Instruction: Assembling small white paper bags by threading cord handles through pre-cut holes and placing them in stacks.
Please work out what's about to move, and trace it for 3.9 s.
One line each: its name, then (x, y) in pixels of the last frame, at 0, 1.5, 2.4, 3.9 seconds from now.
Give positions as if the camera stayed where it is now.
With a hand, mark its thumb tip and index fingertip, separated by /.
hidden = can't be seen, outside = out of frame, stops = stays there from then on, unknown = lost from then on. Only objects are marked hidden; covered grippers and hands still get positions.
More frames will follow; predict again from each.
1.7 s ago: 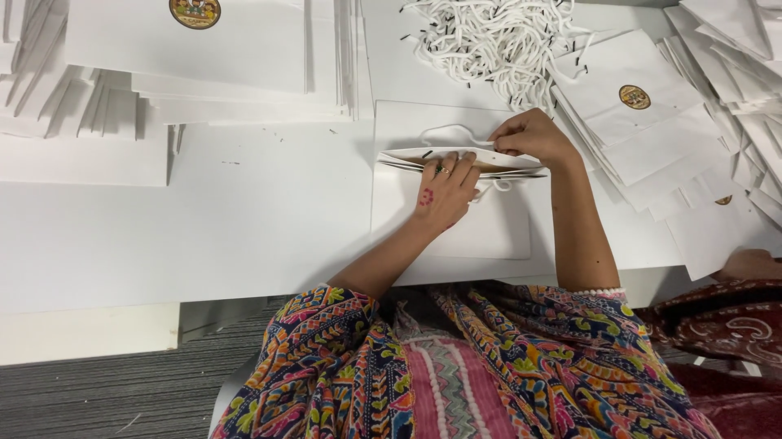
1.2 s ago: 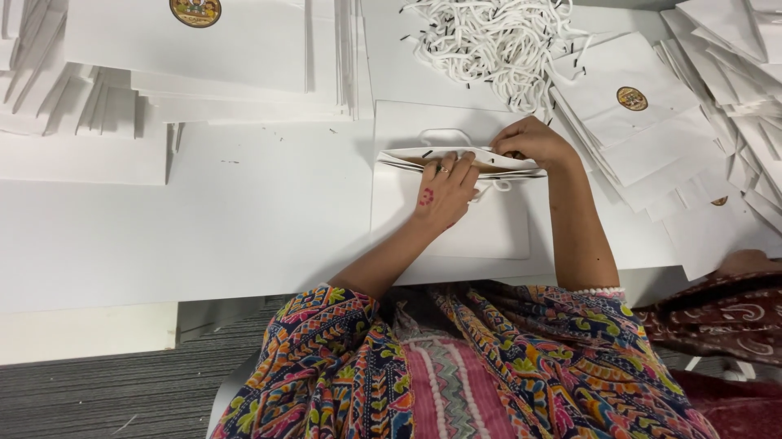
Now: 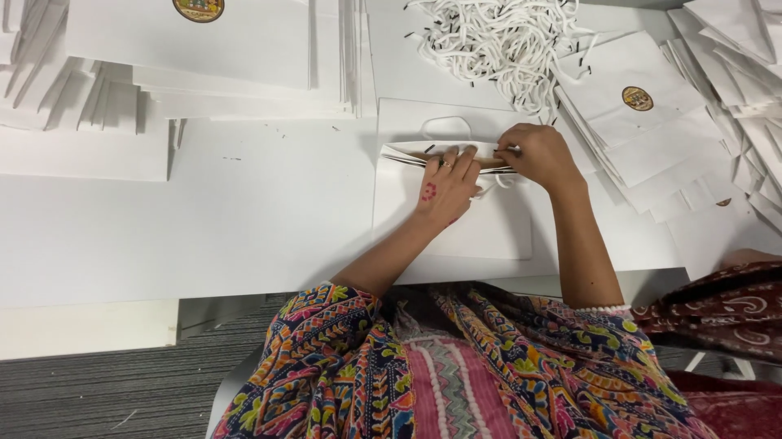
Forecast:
white paper bag with round logo: (456, 205) (458, 204) (455, 197) (196, 14)
white cord with black tips: (450, 118) (476, 119) (473, 107) hidden
left hand: (476, 185)/(473, 165) (477, 190)/(474, 170) (466, 164)/(436, 129) (232, 20)/(129, 43)
right hand: (501, 154)/(503, 149) (505, 118)/(503, 114) (513, 140)/(536, 122) (433, 112)/(449, 91)

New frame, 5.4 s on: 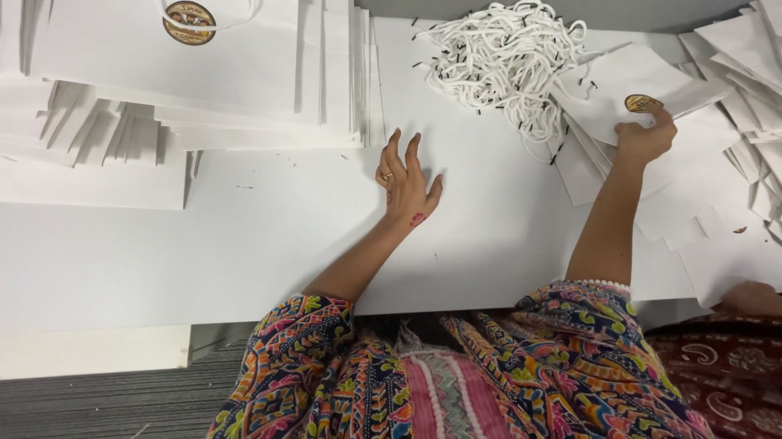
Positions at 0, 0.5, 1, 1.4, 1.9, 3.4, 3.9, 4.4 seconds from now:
white paper bag with round logo: (635, 96) (702, 69) (508, 119) (437, 230) (438, 218) (432, 218) stops
white cord with black tips: hidden hidden hidden hidden hidden (454, 188) (443, 192) (434, 196)
left hand: (438, 178)/(415, 136) (437, 175)/(415, 135) (433, 166)/(416, 139) (431, 196)/(413, 162) (421, 190)/(403, 156) (420, 189)/(401, 153) (408, 188)/(400, 157) (419, 191)/(401, 157)
right hand: (618, 125)/(664, 107) (668, 111)/(692, 59) (556, 151)/(549, 107) (479, 192)/(461, 168) (482, 169)/(478, 150) (461, 159)/(454, 142) (404, 180)/(405, 174) (419, 166)/(426, 164)

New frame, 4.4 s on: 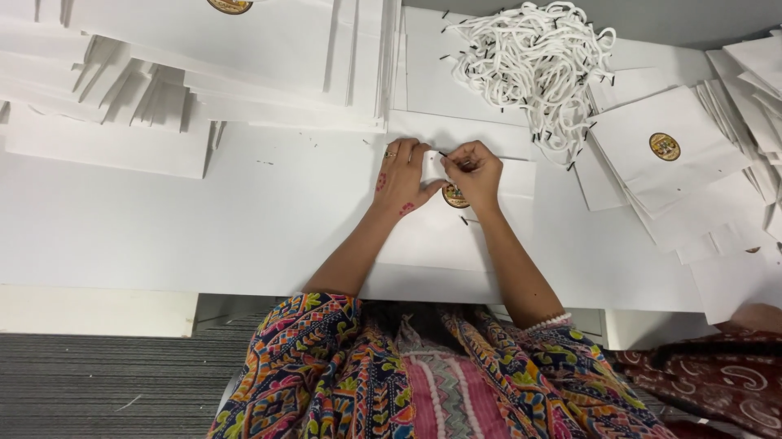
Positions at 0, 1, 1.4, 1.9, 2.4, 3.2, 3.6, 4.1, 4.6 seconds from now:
white cord with black tips: (457, 190) (443, 177) (442, 174) (436, 169) (438, 171) (438, 173) (445, 181) (447, 175) (443, 188)
left hand: (442, 184)/(427, 147) (432, 175)/(429, 154) (427, 168)/(430, 159) (426, 162)/(423, 157) (421, 161)/(420, 158) (425, 158)/(421, 159) (428, 160)/(428, 162) (426, 164)/(426, 156) (426, 166)/(428, 151)
right hand: (445, 159)/(452, 158) (434, 164)/(441, 165) (434, 171)/(443, 166) (429, 168)/(434, 149) (428, 170)/(435, 165) (435, 166)/(438, 159) (437, 158)/(439, 152) (447, 153)/(455, 144) (435, 188)/(440, 185)

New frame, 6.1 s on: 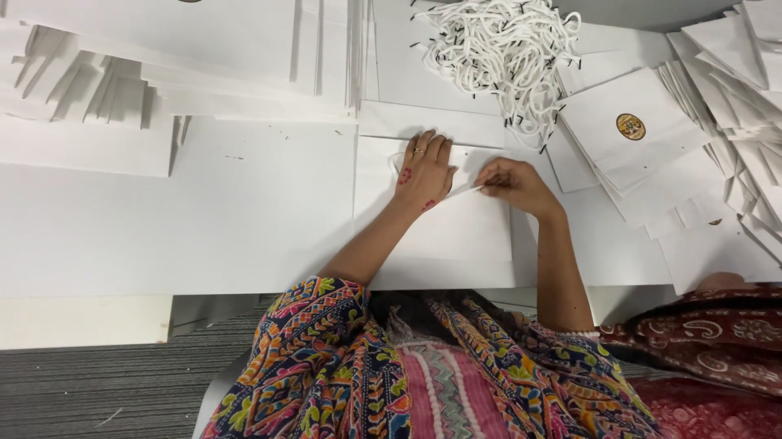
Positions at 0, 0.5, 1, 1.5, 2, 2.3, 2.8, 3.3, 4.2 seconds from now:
white cord with black tips: (447, 195) (443, 182) (442, 182) (444, 181) (449, 182) (450, 183) (450, 178) (451, 182) (431, 180)
left hand: (453, 169)/(448, 140) (454, 173)/(450, 142) (452, 172)/(450, 143) (444, 174)/(450, 143) (449, 173)/(452, 143) (451, 173)/(455, 144) (450, 172)/(457, 148) (447, 166)/(456, 162) (447, 166)/(457, 164)
right hand: (481, 192)/(480, 181) (473, 160)/(482, 154) (462, 170)/(465, 165) (463, 168)/(466, 167) (477, 160)/(481, 156) (474, 160)/(477, 156) (472, 157)/(471, 156) (465, 161)/(480, 162) (468, 167)/(493, 152)

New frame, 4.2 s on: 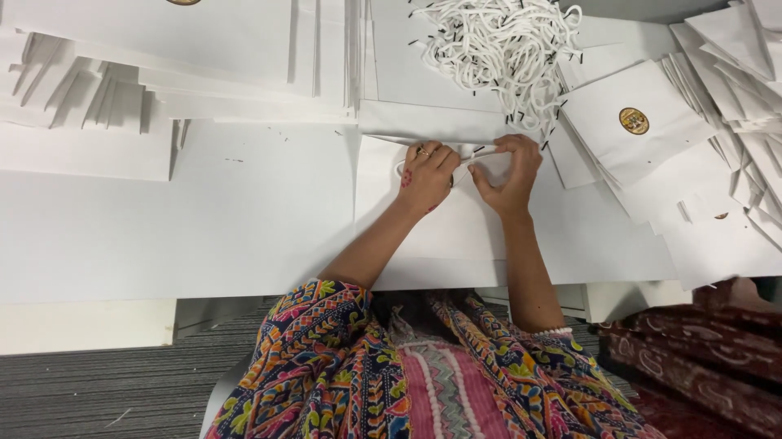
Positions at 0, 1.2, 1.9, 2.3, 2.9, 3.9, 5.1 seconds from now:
white cord with black tips: (430, 180) (452, 195) (452, 202) stops
white cord with black tips: hidden hidden hidden hidden (506, 41) (412, 145) (425, 134)
left hand: (446, 166)/(456, 163) (419, 178)/(406, 154) (407, 165)/(400, 156) (403, 171)/(396, 155) stops
right hand: (467, 167)/(492, 151) (449, 181)/(473, 142) (462, 174)/(473, 172) (492, 107)/(496, 104) (503, 40)/(501, 31) (430, 141)/(417, 144) (422, 135)/(419, 125)

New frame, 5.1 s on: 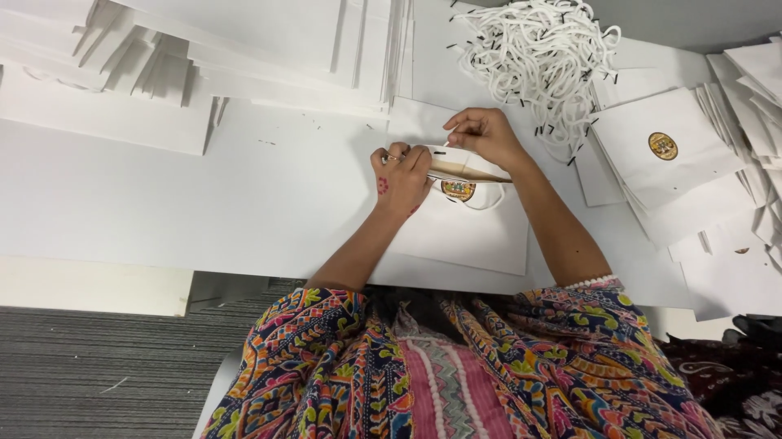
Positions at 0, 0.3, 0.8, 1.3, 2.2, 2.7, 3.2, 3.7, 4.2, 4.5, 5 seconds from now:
white cord with black tips: (452, 138) (485, 116) (467, 110) (461, 105) (458, 132) (459, 133) (461, 134) (461, 126) stops
left hand: (430, 174)/(427, 156) (436, 175)/(437, 160) (455, 183)/(456, 173) (468, 183)/(476, 164) (471, 179)/(474, 173) stops
right hand: (450, 139)/(447, 129) (521, 81)/(517, 81) (499, 120)/(502, 109) (483, 135)/(490, 133) (503, 163)/(496, 148) (500, 166)/(496, 152) (505, 178)/(500, 167) (498, 171)/(492, 165) (495, 173)/(492, 167) (499, 171)/(496, 168) (499, 157)/(494, 163)

